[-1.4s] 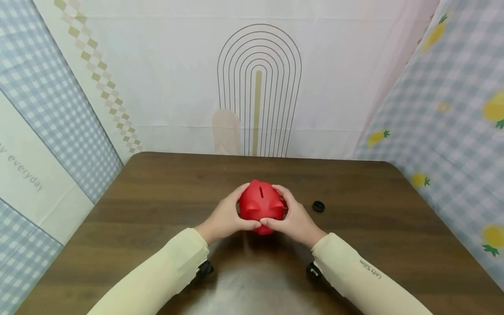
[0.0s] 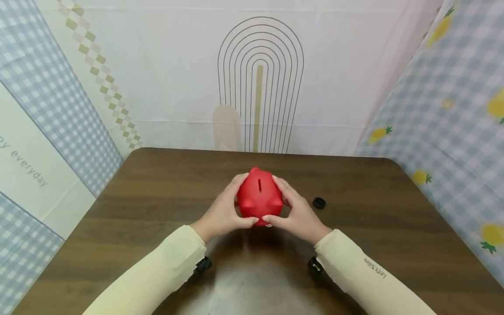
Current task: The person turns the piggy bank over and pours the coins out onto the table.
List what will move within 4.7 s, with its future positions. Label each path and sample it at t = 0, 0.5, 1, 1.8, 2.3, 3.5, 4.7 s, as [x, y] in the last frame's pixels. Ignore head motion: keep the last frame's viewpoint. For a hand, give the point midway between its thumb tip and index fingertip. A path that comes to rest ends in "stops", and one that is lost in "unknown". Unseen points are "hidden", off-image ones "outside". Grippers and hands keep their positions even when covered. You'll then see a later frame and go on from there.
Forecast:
red piggy bank: [260, 196] [260, 195] [261, 194] [259, 207] [265, 190] stops

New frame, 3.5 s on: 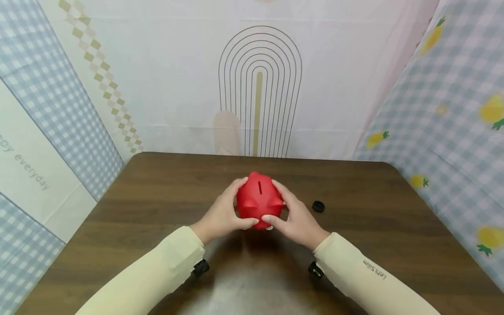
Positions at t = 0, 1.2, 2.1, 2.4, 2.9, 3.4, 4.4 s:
red piggy bank: [260, 200] [261, 198] [262, 192] [260, 200] [262, 193] stops

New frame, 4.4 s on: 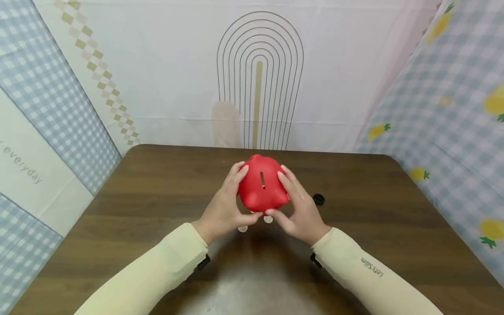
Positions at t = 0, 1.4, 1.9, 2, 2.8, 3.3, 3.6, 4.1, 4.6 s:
red piggy bank: [263, 185] [260, 187] [254, 185] [253, 185] [255, 183] [262, 180] [265, 179] [271, 175] [277, 174]
left hand: [258, 191] [257, 189] [251, 185] [250, 184] [251, 181] [258, 177] [262, 176] [267, 171] [274, 169]
right hand: [271, 191] [271, 191] [266, 188] [265, 188] [265, 185] [273, 181] [276, 180] [282, 176] [289, 173]

